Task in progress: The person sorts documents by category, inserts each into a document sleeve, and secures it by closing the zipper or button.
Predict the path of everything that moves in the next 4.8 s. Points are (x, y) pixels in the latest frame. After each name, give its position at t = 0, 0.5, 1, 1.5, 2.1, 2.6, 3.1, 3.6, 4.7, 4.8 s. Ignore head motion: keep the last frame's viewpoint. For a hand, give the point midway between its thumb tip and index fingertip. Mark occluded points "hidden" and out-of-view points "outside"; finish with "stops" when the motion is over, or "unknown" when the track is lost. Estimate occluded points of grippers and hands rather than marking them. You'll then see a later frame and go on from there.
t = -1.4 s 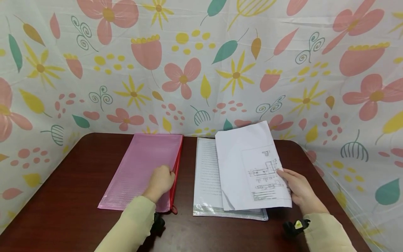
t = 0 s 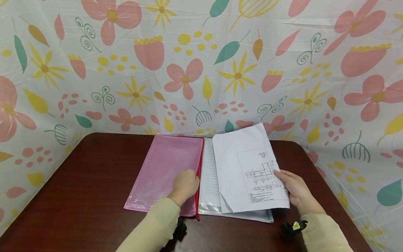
pink zippered document sleeve: (167, 172) (175, 172) (180, 170) stops
white sheet with technical drawing: (247, 169) (248, 170) (248, 174) (244, 174) (237, 168) (233, 170) (233, 171) (233, 172) (229, 169) (227, 171)
clear sleeve with text document: (211, 179) (215, 184) (219, 197) (253, 166) stops
left hand: (202, 180) (209, 178) (212, 176) (213, 176) (212, 179) (214, 176) (215, 192) (216, 180) stops
right hand: (281, 170) (281, 171) (282, 172) (275, 170) (268, 166) (264, 168) (263, 168) (264, 171) (260, 171) (258, 172)

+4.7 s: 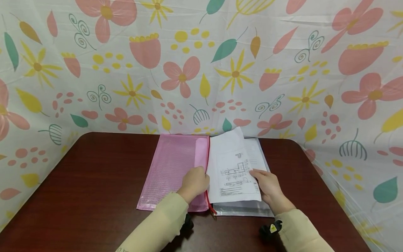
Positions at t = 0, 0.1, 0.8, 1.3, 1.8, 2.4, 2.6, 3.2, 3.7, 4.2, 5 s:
white sheet with technical drawing: (227, 168) (225, 169) (221, 169) (218, 169) (215, 168) (214, 166) (212, 167) (204, 163) (199, 161) (204, 162) (191, 164)
left hand: (211, 178) (211, 177) (211, 176) (212, 175) (212, 175) (214, 174) stops
right hand: (258, 170) (256, 170) (252, 171) (247, 171) (242, 172) (239, 169) (235, 169) (230, 170) (227, 168) (230, 169) (220, 169)

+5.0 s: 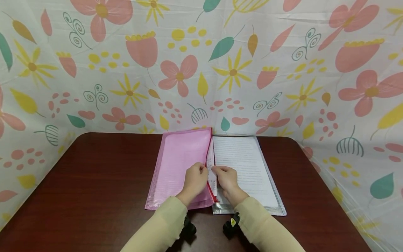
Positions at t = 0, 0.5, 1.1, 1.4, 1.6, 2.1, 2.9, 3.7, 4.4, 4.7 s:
white sheet with technical drawing: (190, 163) (185, 165) (181, 168) stops
left hand: (213, 170) (212, 170) (210, 168) (214, 178) (215, 186) (214, 191) stops
right hand: (219, 168) (215, 168) (212, 191) (221, 204) (225, 207) (227, 207) (226, 204) (225, 204) (223, 196) (223, 193)

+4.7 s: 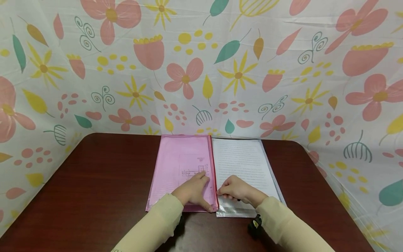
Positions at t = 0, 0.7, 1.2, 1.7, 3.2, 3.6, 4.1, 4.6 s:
right hand: (227, 196) (225, 196) (223, 188) (222, 181) (220, 168) (220, 164) (220, 168) (221, 168)

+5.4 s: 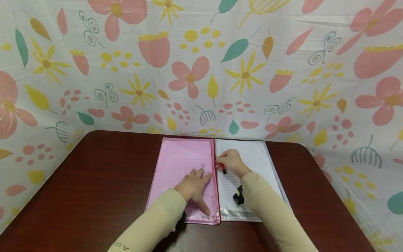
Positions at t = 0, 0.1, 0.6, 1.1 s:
right hand: (222, 161) (222, 160) (222, 152) unknown

